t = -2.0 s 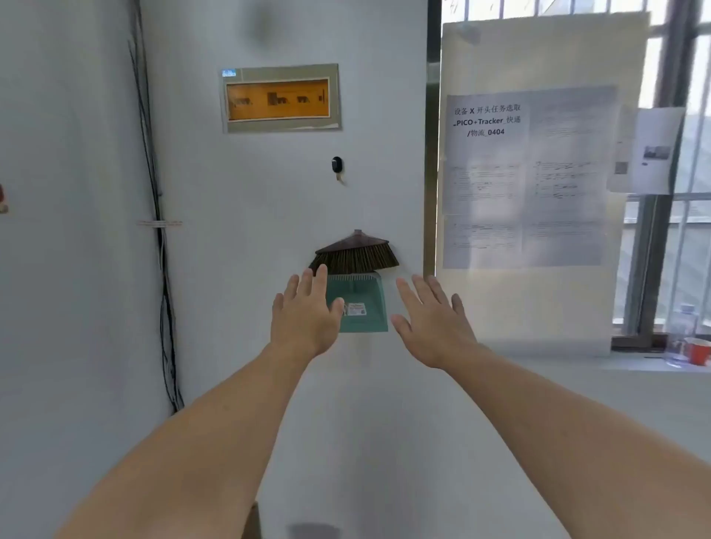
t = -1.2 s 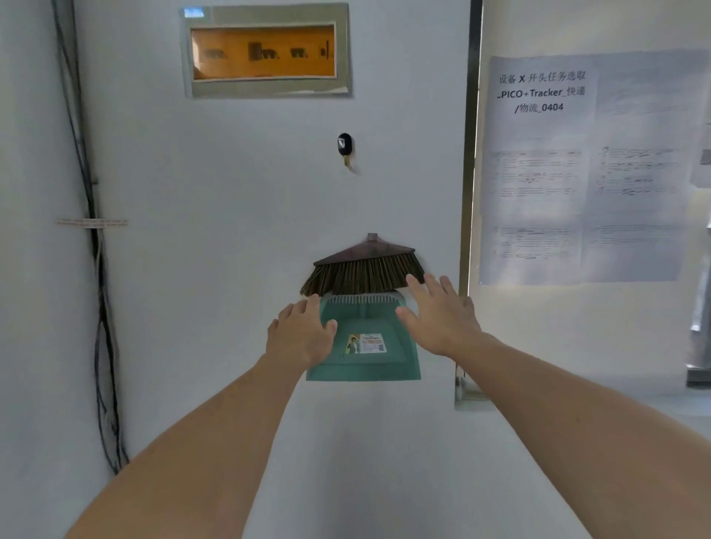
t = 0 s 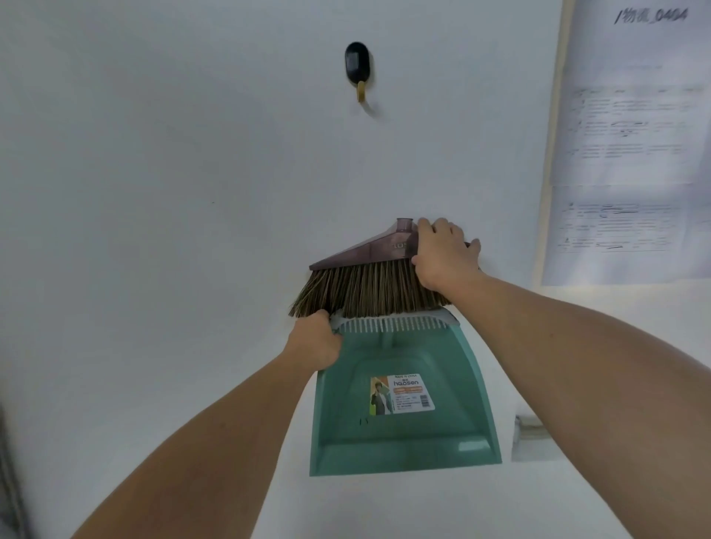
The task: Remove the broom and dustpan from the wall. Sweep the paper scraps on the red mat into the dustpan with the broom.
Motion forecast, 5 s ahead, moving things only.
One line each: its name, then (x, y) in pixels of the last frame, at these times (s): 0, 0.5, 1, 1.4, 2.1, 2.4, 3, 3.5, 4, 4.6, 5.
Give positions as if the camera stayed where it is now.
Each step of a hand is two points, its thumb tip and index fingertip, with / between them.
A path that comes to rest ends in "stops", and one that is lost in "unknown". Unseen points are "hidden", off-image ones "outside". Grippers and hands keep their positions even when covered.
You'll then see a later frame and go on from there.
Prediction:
brown bristle broom head: (378, 272) (390, 250) (483, 284) outside hidden hidden hidden hidden outside outside outside
green dustpan: (400, 391) (403, 392) (485, 471) outside hidden hidden hidden hidden hidden hidden hidden
left hand: (335, 332)/(330, 332) (337, 336)/(334, 302) (392, 433)/(373, 385) outside unknown
right hand: (419, 261)/(422, 225) (433, 240)/(442, 209) (560, 298)/(566, 227) outside unknown

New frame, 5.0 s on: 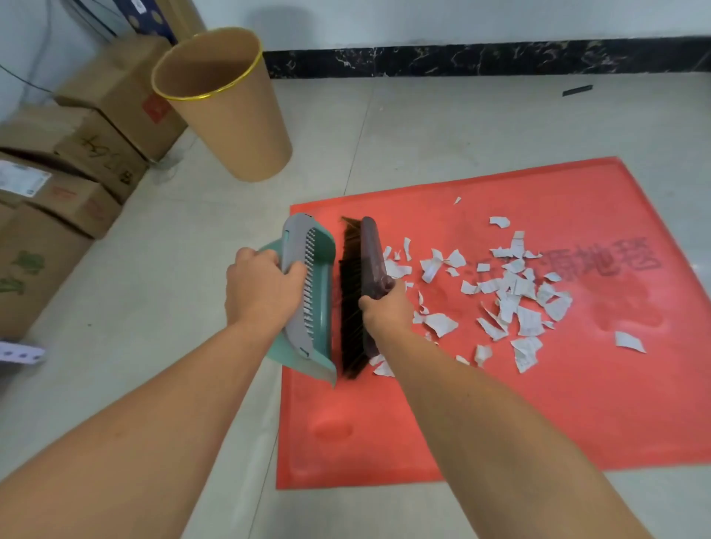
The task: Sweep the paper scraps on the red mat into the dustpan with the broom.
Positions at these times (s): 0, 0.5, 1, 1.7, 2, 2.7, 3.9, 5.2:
brown bristle broom head: (363, 289) (440, 290) (379, 306) (376, 306) (408, 305) (406, 302) (394, 311) (480, 171)
green dustpan: (308, 300) (317, 306) (316, 305) (283, 288) (297, 307) (285, 297) (296, 287) (352, 240)
white paper scraps: (483, 295) (510, 304) (491, 303) (480, 296) (497, 298) (500, 300) (498, 300) (505, 297)
left hand: (295, 262)/(282, 283) (311, 261)/(301, 274) (307, 261)/(293, 279) (240, 250)/(230, 257) (249, 268)/(237, 270) (243, 263)/(231, 273) (251, 249)/(234, 250) (310, 202)/(293, 205)
right hand: (365, 299)/(381, 286) (446, 294)/(462, 281) (385, 316)/(401, 302) (385, 320)/(404, 312) (419, 319)/(433, 309) (416, 319)/(427, 306) (406, 323)/(419, 306) (529, 168)/(514, 153)

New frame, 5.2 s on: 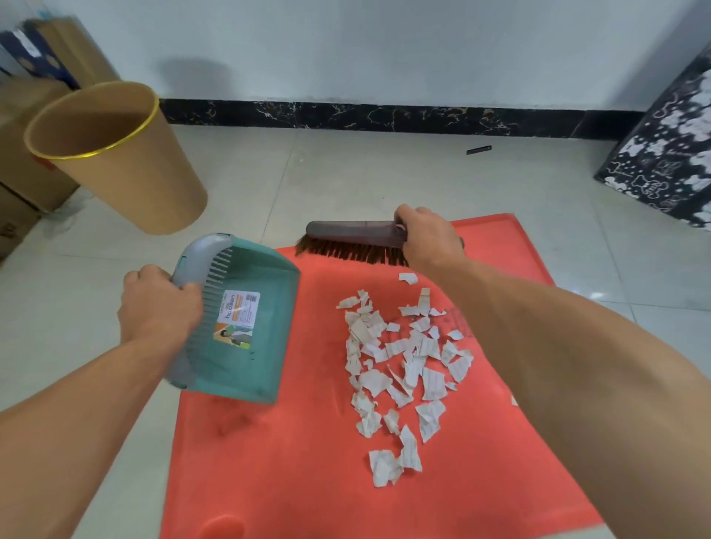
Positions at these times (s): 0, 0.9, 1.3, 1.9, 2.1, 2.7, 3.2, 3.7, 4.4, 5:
brown bristle broom head: (372, 240) (375, 272) (385, 247) (383, 307) (400, 284) (538, 354) (473, 368) (516, 374) (555, 337) (547, 309)
green dustpan: (237, 317) (247, 312) (240, 315) (251, 319) (250, 318) (295, 344) (297, 337) (266, 345) (268, 349) (273, 347)
white paper scraps: (400, 367) (402, 363) (403, 367) (396, 383) (397, 386) (397, 386) (395, 389) stops
left hand: (181, 282)/(165, 283) (183, 285)/(172, 291) (175, 288)/(164, 295) (202, 285)/(188, 297) (198, 287)/(184, 298) (254, 307)/(234, 304) (253, 302)/(238, 302) (221, 310)/(205, 314) (224, 316)/(205, 321) (228, 314)/(214, 320)
right hand: (416, 238)/(402, 223) (411, 256)/(393, 252) (422, 250)/(410, 241) (420, 310)/(403, 295) (440, 299)/(429, 282) (568, 376)/(565, 353) (493, 380)/(504, 368) (530, 384)/(539, 364) (574, 372)/(585, 363) (573, 349)/(582, 337)

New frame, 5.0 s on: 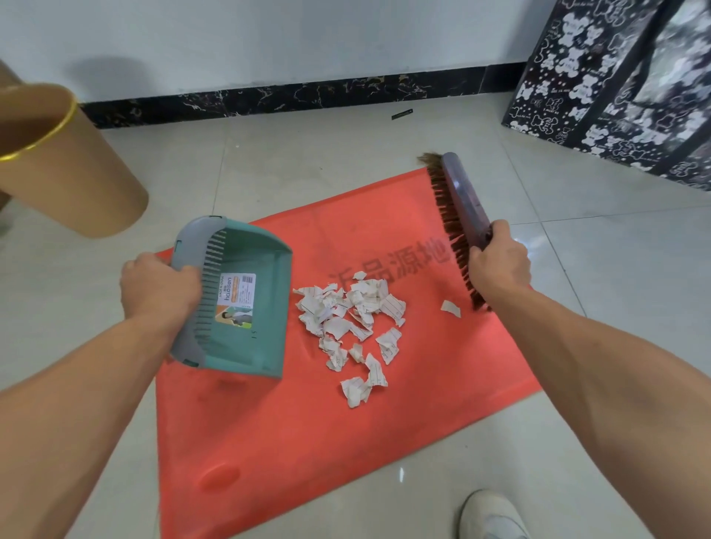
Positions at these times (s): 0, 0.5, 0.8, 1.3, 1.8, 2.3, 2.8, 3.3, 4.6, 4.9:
brown bristle broom head: (461, 222) (434, 214) (436, 240) (427, 226) (407, 251) (436, 265) (369, 278) (372, 291) (306, 289) (342, 274)
green dustpan: (233, 297) (239, 295) (234, 297) (217, 309) (218, 313) (215, 322) (219, 323) (211, 336) (255, 326) (244, 330)
white paper scraps: (353, 322) (353, 322) (353, 321) (349, 322) (349, 323) (348, 323) (325, 327) (324, 330) (266, 333) (259, 336)
left hand: (184, 270)/(172, 281) (194, 266)/(179, 274) (187, 268)/(172, 278) (158, 291)/(155, 306) (163, 295)/(160, 308) (152, 312)/(143, 326) (159, 314)/(153, 323) (143, 330)/(126, 333) (195, 328)/(197, 322) (173, 338)/(174, 332)
right hand: (485, 249)/(491, 239) (455, 238)/(463, 222) (446, 256)/(457, 246) (442, 228)/(450, 221) (421, 261)/(430, 254) (441, 255)/(449, 243) (382, 272)/(394, 266) (379, 291)/(392, 281) (320, 284)/(332, 277) (351, 272)/(364, 263)

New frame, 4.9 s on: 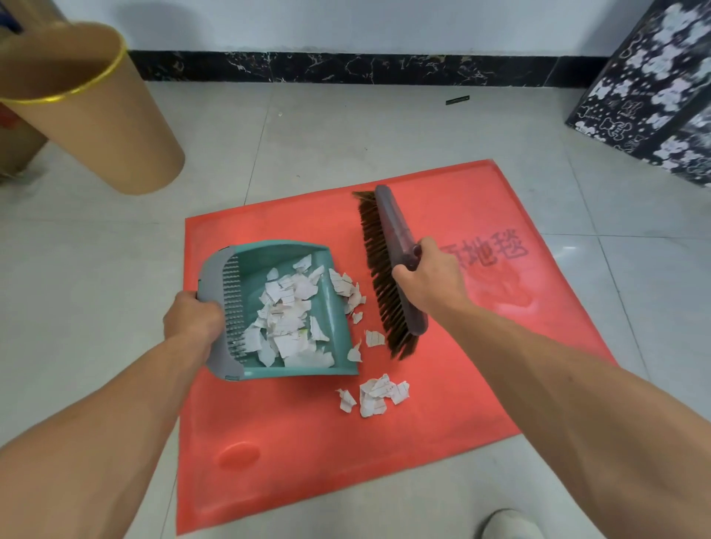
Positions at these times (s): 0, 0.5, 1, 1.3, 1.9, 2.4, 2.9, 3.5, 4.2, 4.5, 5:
brown bristle broom head: (391, 267) (395, 317) (350, 314) (393, 276) (352, 295) (377, 281) (351, 304) (370, 280) (340, 285) (378, 292) (436, 278)
green dustpan: (278, 311) (252, 357) (277, 358) (261, 348) (282, 322) (258, 328) (253, 351) (246, 342) (255, 345) (247, 346) (295, 345)
white paper scraps: (295, 320) (268, 369) (290, 365) (280, 349) (300, 327) (276, 330) (271, 351) (262, 342) (271, 344) (263, 346) (308, 349)
left hand: (207, 311)/(208, 304) (178, 360)/(174, 352) (208, 361)/(205, 353) (192, 360)/(188, 354) (222, 326)/(219, 313) (190, 338)/(187, 330) (185, 366)/(183, 358) (174, 352)/(167, 343) (184, 353)/(181, 346) (174, 352)/(170, 346) (227, 344)/(229, 335)
right hand: (402, 267)/(416, 259) (409, 317)/(422, 311) (369, 312)/(381, 311) (406, 276)/(419, 272) (367, 294)/(378, 287) (393, 277)/(402, 270) (363, 306)/(372, 296) (377, 285)/(392, 277) (359, 287)/(371, 281) (387, 291)/(400, 285) (446, 280)/(458, 274)

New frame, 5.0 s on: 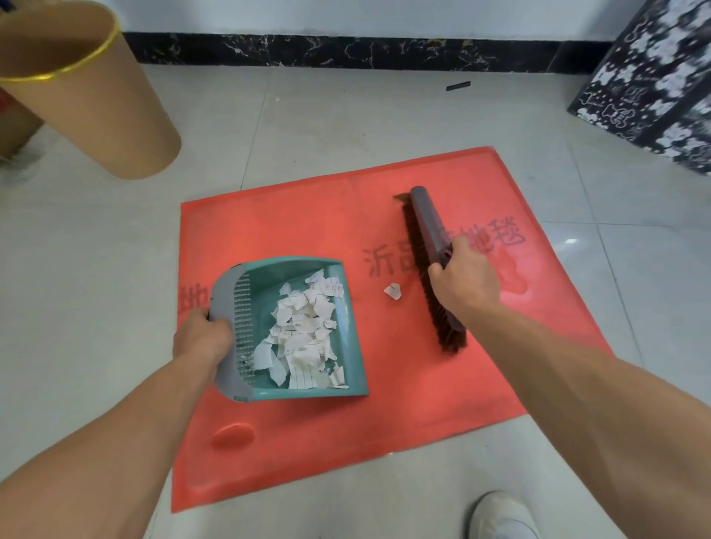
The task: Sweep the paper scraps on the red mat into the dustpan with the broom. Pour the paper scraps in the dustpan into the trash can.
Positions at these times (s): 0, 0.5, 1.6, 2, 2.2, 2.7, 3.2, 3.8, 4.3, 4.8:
brown bristle broom head: (431, 262) (382, 273) (405, 265) (367, 293) (330, 302) (378, 270) (386, 240) hidden hidden outside
green dustpan: (289, 329) (307, 325) (276, 330) (284, 335) (279, 336) (244, 328) (206, 270) outside hidden outside
white paper scraps: (303, 333) (319, 328) (290, 333) (296, 337) (282, 341) (257, 328) (226, 263) outside hidden outside
left hand: (221, 326)/(223, 317) (243, 318)/(246, 309) (207, 326)/(203, 315) (213, 335)/(214, 323) (213, 340)/(214, 329) (174, 343)/(174, 335) (116, 309)/(119, 298) unknown
right hand: (441, 264)/(453, 258) (401, 265)/(414, 266) (419, 263)/(429, 260) (377, 291)/(387, 285) (346, 290)/(358, 288) (390, 261)/(401, 257) (399, 223)/(407, 219) unknown

